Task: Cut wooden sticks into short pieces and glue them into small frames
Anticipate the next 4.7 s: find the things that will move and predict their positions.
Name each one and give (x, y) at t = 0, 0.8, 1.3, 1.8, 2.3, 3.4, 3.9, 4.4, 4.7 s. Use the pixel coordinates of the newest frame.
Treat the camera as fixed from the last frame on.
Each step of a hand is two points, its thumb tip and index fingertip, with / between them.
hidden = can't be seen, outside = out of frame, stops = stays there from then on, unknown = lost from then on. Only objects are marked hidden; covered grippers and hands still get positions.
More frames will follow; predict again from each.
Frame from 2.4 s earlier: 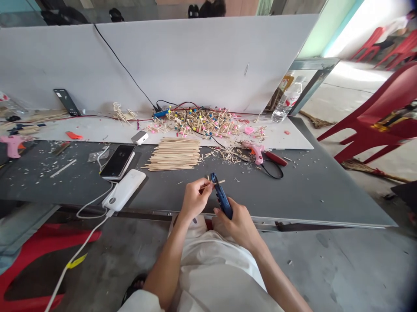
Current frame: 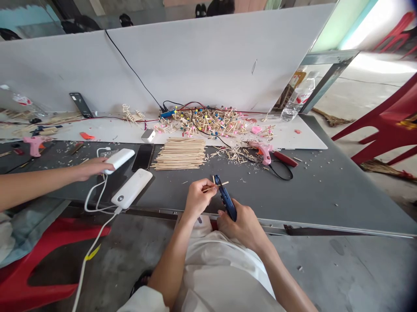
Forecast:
dark blue cutting pliers: (226, 198) (228, 196) (243, 195) (251, 193) (251, 192) (251, 192) (251, 191) (256, 138) (241, 137)
thin wooden stick: (213, 186) (214, 180) (193, 182) (203, 176) (219, 152) hidden hidden (235, 149) (228, 145)
short wooden stick piece: (225, 183) (232, 175) (232, 175) (232, 175) (232, 175) (236, 174) (235, 165) hidden hidden
left hand: (220, 187)/(216, 191) (222, 179)/(218, 185) (205, 177)/(210, 181) (209, 174)/(209, 176) (218, 158)/(222, 159) (236, 174)/(236, 175) (237, 165)/(238, 168) (237, 150)/(245, 153) (230, 147)/(234, 145)
right hand: (222, 211)/(226, 214) (223, 202)/(227, 206) (234, 199)/(243, 209) (241, 196)/(247, 206) (242, 196)/(248, 205) (243, 196)/(247, 205) (243, 195)/(247, 204) (243, 148)/(246, 148) (234, 147)/(237, 146)

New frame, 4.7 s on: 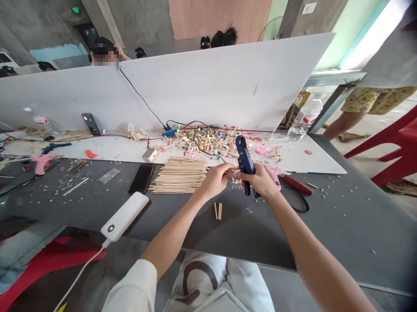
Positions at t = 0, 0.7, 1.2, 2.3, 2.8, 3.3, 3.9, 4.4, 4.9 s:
dark blue cutting pliers: (246, 162) (254, 164) (261, 162) (260, 164) (260, 163) (256, 164) (242, 173) (236, 179) (232, 182)
thin wooden stick: (231, 171) (230, 172) (236, 176) (238, 181) (238, 181) (236, 181) (219, 170) (218, 171) (219, 176)
left hand: (234, 173)/(238, 171) (239, 173)/(237, 178) (240, 176)/(240, 181) (242, 179)/(241, 186) (242, 179)/(240, 186) (242, 180)/(239, 186) (227, 168)/(226, 173) (224, 171)/(223, 180) (218, 180)/(221, 186)
right hand: (238, 173)/(241, 171) (237, 173)/(242, 171) (243, 171)/(248, 167) (242, 172)/(247, 169) (241, 172)/(247, 170) (242, 172)/(246, 170) (240, 181)/(242, 182) (232, 186)/(236, 184) (230, 187)/(238, 196)

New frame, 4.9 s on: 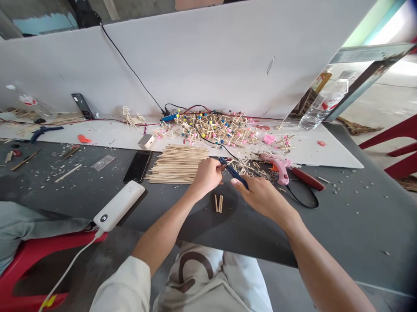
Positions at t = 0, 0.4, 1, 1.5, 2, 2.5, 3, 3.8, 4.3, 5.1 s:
thin wooden stick: (221, 166) (220, 169) (220, 170) (222, 165) (225, 159) (223, 156) stops
left hand: (220, 171)/(222, 178) (220, 173)/(220, 181) (221, 174)/(220, 181) (224, 183)/(223, 185) (229, 160)/(225, 169) (228, 156)/(225, 167) stops
right hand: (233, 179)/(241, 189) (228, 185)/(241, 193) (230, 188)/(238, 191) (237, 180)/(244, 187) (235, 179)/(241, 185) (233, 180)/(238, 184) stops

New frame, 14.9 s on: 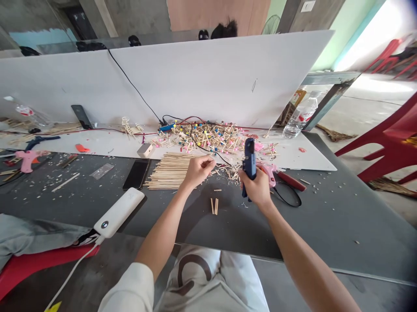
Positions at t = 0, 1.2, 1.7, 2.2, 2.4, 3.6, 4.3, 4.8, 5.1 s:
dark blue cutting pliers: (250, 164) (250, 164) (242, 168) (238, 170) (238, 169) (235, 164) (227, 169) stops
thin wooden stick: (211, 161) (218, 189) stops
long wooden stick: hidden hidden hidden (181, 186) (185, 174) (207, 160) (207, 158) (207, 159) (210, 161)
left hand: (218, 164)/(217, 170) (219, 178)/(216, 182) (179, 185)/(179, 187) (178, 183)/(179, 187) (196, 171)/(194, 175) (211, 158)/(206, 159) (210, 157)/(206, 158) (210, 157)/(206, 158) (215, 161)/(215, 166)
right hand: (239, 170)/(243, 177) (240, 170)/(243, 177) (234, 174)/(237, 178) (230, 177)/(233, 181) (229, 176)/(233, 179) (227, 171)/(229, 173) (222, 176)/(224, 179) (222, 176)/(227, 181) (225, 175)/(228, 179)

